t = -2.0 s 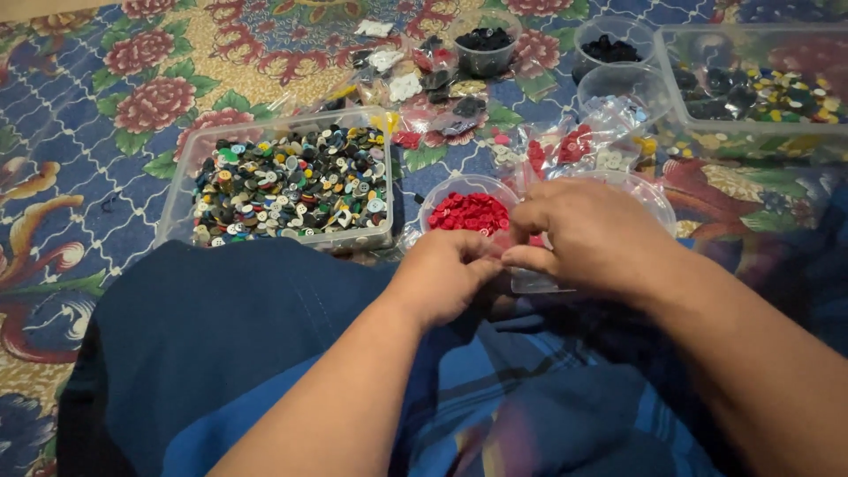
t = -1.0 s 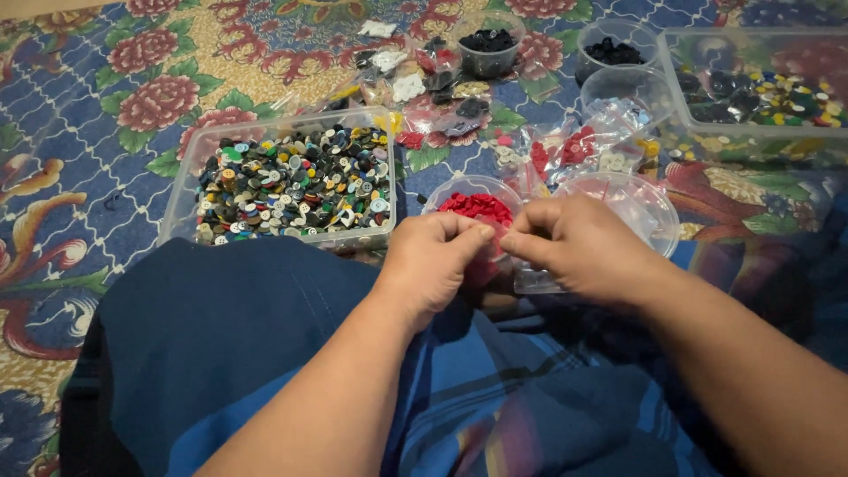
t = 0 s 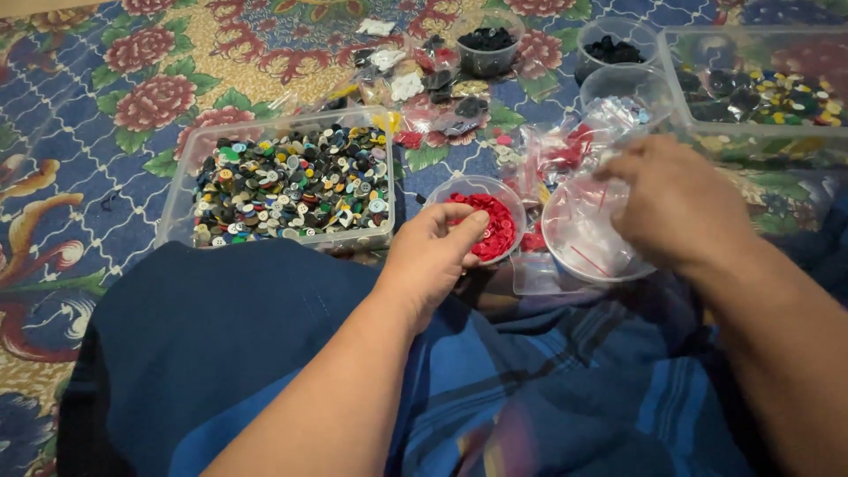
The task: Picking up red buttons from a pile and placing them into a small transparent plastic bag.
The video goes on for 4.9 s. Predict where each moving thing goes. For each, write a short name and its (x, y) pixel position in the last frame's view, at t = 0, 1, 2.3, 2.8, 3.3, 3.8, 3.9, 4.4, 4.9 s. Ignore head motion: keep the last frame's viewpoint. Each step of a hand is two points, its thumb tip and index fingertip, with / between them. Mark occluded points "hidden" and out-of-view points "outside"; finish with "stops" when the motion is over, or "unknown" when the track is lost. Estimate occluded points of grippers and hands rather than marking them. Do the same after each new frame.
small transparent zip bag: hidden (505, 215) (482, 234) (492, 238) hidden hidden hidden hidden hidden
left hand: (479, 220)/(479, 217) (478, 226)/(489, 231) (486, 240)/(484, 240) (509, 276)/(499, 186) (428, 210)/(424, 203) (419, 222)/(427, 225) (419, 223)/(428, 229) stops
right hand: (631, 212)/(599, 179) (549, 207)/(545, 193) (487, 225)/(489, 238) (489, 222)/(506, 229) (472, 227)/(471, 218) (466, 228)/(467, 223) (460, 231)/(458, 227) (482, 230)/(483, 230) (469, 201)/(478, 205)

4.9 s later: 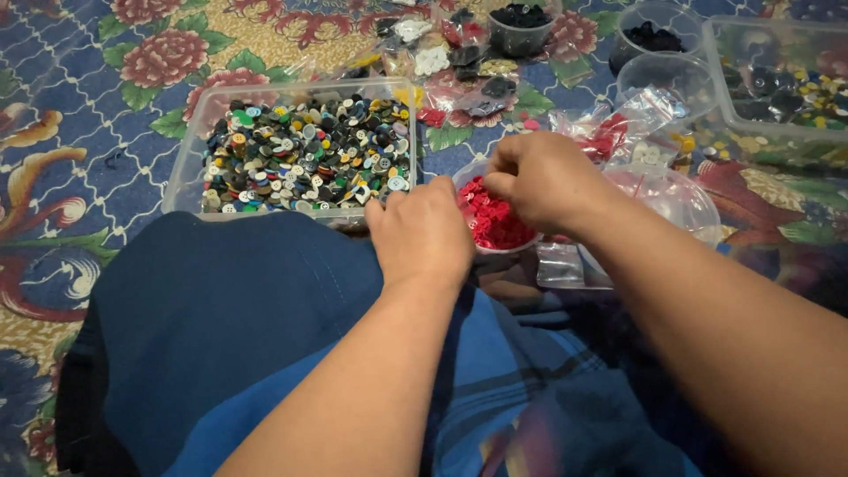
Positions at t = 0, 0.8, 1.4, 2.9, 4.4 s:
left hand: (438, 206)/(448, 213) (468, 217)/(466, 201) (470, 212)/(468, 194) (454, 212)/(452, 196) (461, 209)/(453, 205)
right hand: (489, 184)/(496, 189) (482, 193)/(481, 202) (490, 195)/(478, 195) (465, 194)/(462, 185) (471, 202)/(466, 208)

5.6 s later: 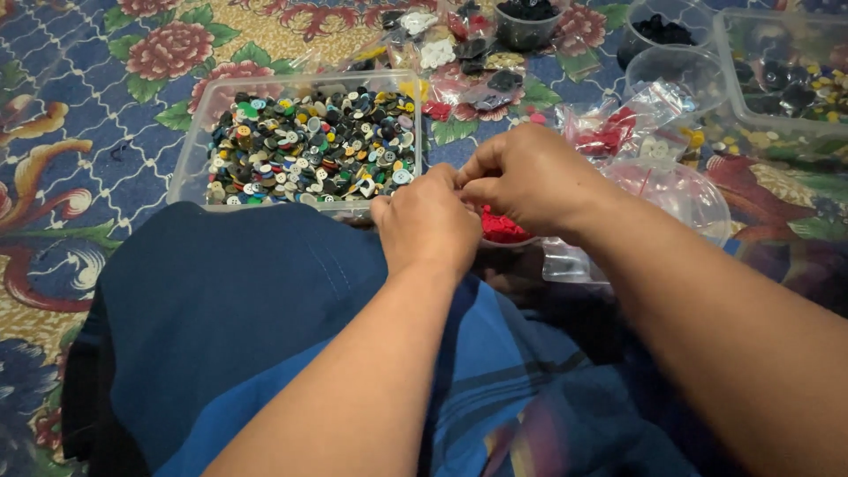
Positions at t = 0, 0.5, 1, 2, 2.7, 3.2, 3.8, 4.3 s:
right hand: (473, 192)/(467, 196) (484, 173)/(469, 168) (500, 232)/(499, 230) (487, 232)/(499, 223) (479, 193)/(492, 201) (480, 186)/(478, 185) (487, 212)/(498, 208) (462, 201)/(469, 196)

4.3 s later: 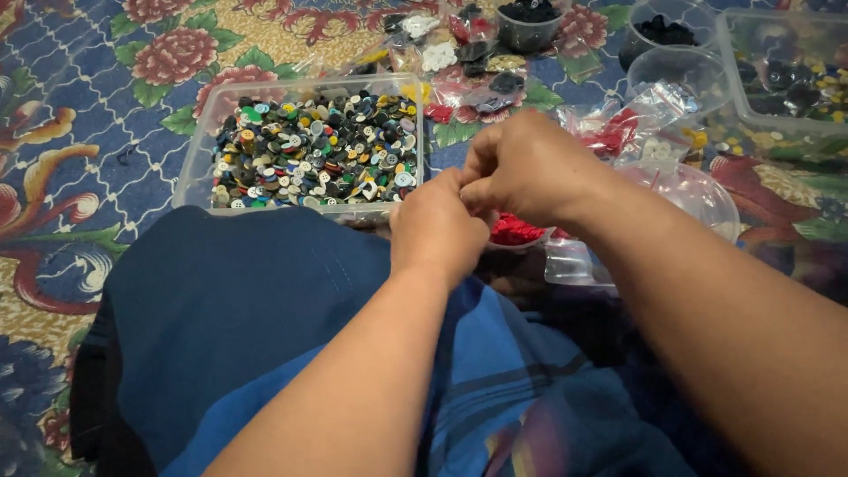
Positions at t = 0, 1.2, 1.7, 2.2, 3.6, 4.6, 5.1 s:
small transparent zip bag: (477, 208) (452, 190) (456, 194) (466, 197) (468, 192) (464, 199) (465, 202)
left hand: (473, 222)/(475, 195) (463, 194)/(447, 195) (453, 192)/(449, 203) (473, 209)/(458, 212) (466, 217)/(464, 207) (473, 203)/(455, 203) (470, 211)/(452, 212)
right hand: (464, 202)/(471, 198) (485, 165)/(485, 158) (493, 212)/(495, 208) (488, 188)/(483, 205) (483, 202)/(482, 207) (498, 242)/(496, 242) (495, 206)/(500, 205)

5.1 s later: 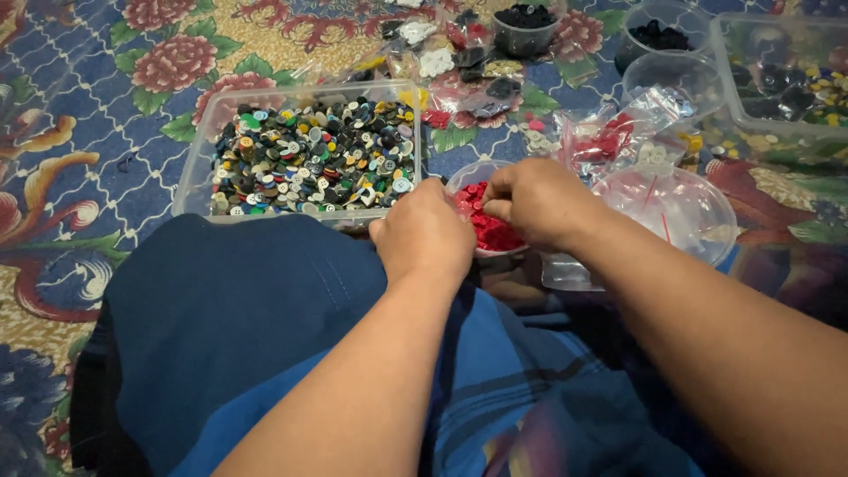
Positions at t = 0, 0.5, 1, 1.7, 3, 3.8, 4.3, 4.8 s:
left hand: (465, 215)/(447, 215) (467, 215)/(447, 216) (465, 225)/(464, 213) (455, 207)/(448, 207) (467, 214)/(459, 215) (467, 211)/(452, 212) (466, 219)/(457, 213) (467, 229)/(468, 216)
right hand: (490, 210)/(495, 208) (497, 204)/(498, 205) (468, 210)/(470, 207) (499, 239)/(497, 239) (483, 181)/(478, 181) (497, 243)/(498, 240) (467, 213)/(469, 208) (471, 218)/(465, 211)

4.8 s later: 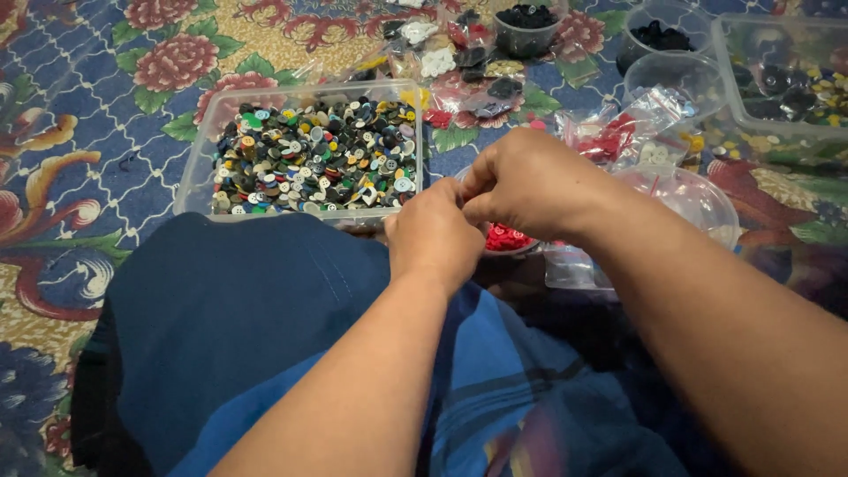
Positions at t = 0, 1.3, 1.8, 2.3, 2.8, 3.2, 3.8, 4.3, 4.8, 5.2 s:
small transparent zip bag: hidden (466, 207) (463, 208) (461, 202) (458, 196) (468, 204) (455, 194) (456, 192) (456, 201) (461, 207)
left hand: (468, 226)/(469, 214) (454, 212)/(452, 214) (457, 211)/(449, 217) (460, 211)/(460, 204) (468, 198)/(454, 195) (491, 216)/(469, 211) (467, 198)/(457, 198) (457, 199)/(453, 193) (456, 210)/(450, 212) (457, 211)/(449, 213)
right hand: (473, 215)/(467, 209) (506, 238)/(521, 230) (495, 224)/(507, 224) (467, 198)/(462, 214) (489, 243)/(493, 234) (494, 232)/(497, 238) (470, 182)/(459, 177) (472, 174)/(471, 169) (500, 234)/(505, 230) (490, 211)/(505, 209)

